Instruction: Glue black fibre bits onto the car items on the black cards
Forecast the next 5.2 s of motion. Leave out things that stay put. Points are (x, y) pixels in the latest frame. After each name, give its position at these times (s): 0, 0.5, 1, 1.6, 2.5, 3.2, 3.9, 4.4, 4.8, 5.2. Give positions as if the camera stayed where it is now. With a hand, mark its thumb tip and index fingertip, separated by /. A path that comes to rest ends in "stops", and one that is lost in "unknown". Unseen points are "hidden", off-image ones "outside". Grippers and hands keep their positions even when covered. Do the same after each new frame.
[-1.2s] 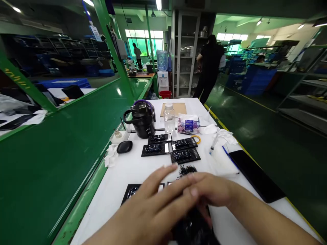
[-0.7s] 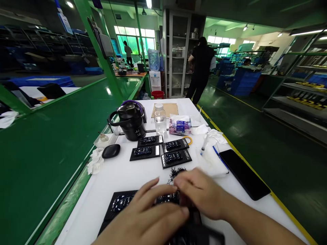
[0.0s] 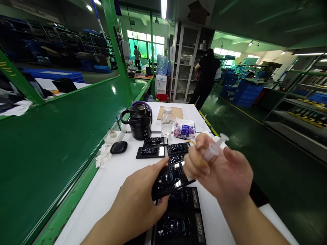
black card with model car: (170, 180) (174, 189) (175, 191) (175, 191) (136, 170) (142, 177) (136, 183) stops
clear glue syringe: (213, 150) (218, 167) (217, 166) (215, 167) (223, 147) (212, 156) (211, 150) stops
left hand: (160, 190)/(168, 158) (167, 204)/(176, 166) (168, 203)/(176, 167) (169, 203)/(176, 168) (130, 178)/(136, 155) (128, 182)/(143, 162) (140, 179)/(142, 166) (156, 171)/(158, 167) (189, 193)/(187, 189) (166, 182)/(168, 184)
right hand: (226, 145)/(208, 153) (241, 148)/(219, 177) (235, 151)/(217, 180) (231, 150)/(216, 180) (222, 138)/(222, 145) (212, 148)/(212, 152) (196, 178)/(197, 182) (199, 177)/(200, 179) (183, 189)/(187, 194) (182, 188)/(179, 190)

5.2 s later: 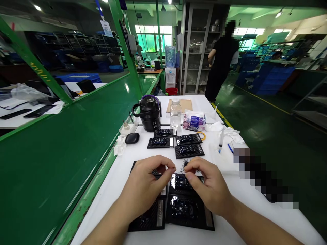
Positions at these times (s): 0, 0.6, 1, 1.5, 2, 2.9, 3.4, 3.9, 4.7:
black card with model car: (146, 218) (146, 218) (146, 218) (146, 218) (146, 218) (146, 218) (118, 235) outside (105, 238)
tiny black fibre bit: (185, 174) (183, 174) (186, 176) (186, 177) (187, 176) (118, 201) hidden hidden hidden
left hand: (172, 168)/(174, 170) (179, 177)/(184, 176) (182, 176)/(182, 183) (183, 180)/(187, 189) (181, 178)/(187, 177) (108, 200)/(113, 204) (109, 240)/(113, 241) (112, 237)/(115, 240) (111, 229)/(115, 230)
right hand: (188, 175)/(184, 176) (185, 178)/(186, 184) (188, 180)/(189, 189) (190, 185)/(190, 194) (190, 176)/(192, 182) (176, 229)/(164, 223) (164, 228)/(150, 203) outside/(130, 223) outside/(122, 228)

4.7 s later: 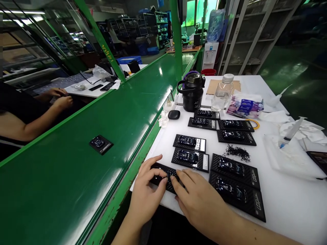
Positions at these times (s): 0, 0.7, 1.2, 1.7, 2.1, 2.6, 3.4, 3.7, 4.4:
left hand: (163, 175)/(165, 176) (164, 174)/(164, 163) (164, 174)/(160, 159) (162, 175)/(158, 158) (164, 174)/(159, 156) (163, 173)/(160, 156) (164, 175)/(160, 164) (164, 175)/(160, 161) (165, 174)/(159, 157)

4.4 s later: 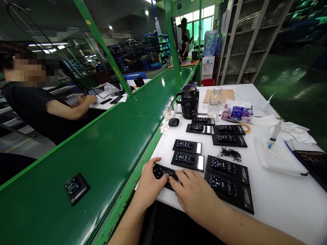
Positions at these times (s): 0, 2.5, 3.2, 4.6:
black card with model car: (167, 176) (239, 135) (236, 137) (237, 139)
clear glue syringe: (275, 133) (322, 122) (296, 136) (293, 138)
left hand: (165, 174)/(160, 159) (209, 150)/(219, 124) (222, 158)/(226, 129) (221, 158)/(227, 130)
right hand: (179, 191)/(169, 178) (312, 114)/(303, 113) outside/(298, 150) outside/(292, 149)

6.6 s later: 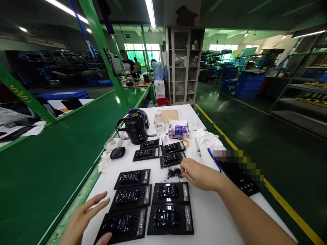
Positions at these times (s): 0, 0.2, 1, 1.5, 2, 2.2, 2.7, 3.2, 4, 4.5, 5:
black card with model car: hidden (111, 236) (111, 236) (111, 236) (111, 236) (111, 236) (111, 236) (111, 236) outside (97, 244) outside
tiny black fibre bit: hidden hidden (159, 199) (159, 199) (158, 207) (157, 210) (162, 204) (99, 231) hidden hidden hidden
right hand: (184, 173)/(184, 177) (163, 186)/(162, 187) (165, 206)/(162, 206) (164, 205)/(165, 209) (162, 209)/(162, 216) (164, 211)/(164, 219) (162, 207)/(165, 211) (149, 233)/(142, 229) outside/(123, 232) outside/(114, 243) outside/(115, 238)

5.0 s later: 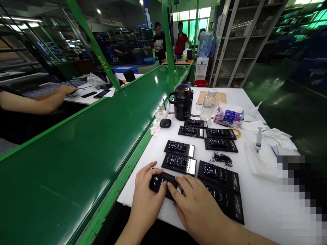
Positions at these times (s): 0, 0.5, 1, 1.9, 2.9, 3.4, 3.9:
left hand: (162, 180)/(161, 173) (161, 181)/(160, 172) (161, 180)/(159, 172) (162, 180)/(156, 174) (163, 180)/(156, 166) (163, 180)/(158, 164) (162, 179)/(152, 160)

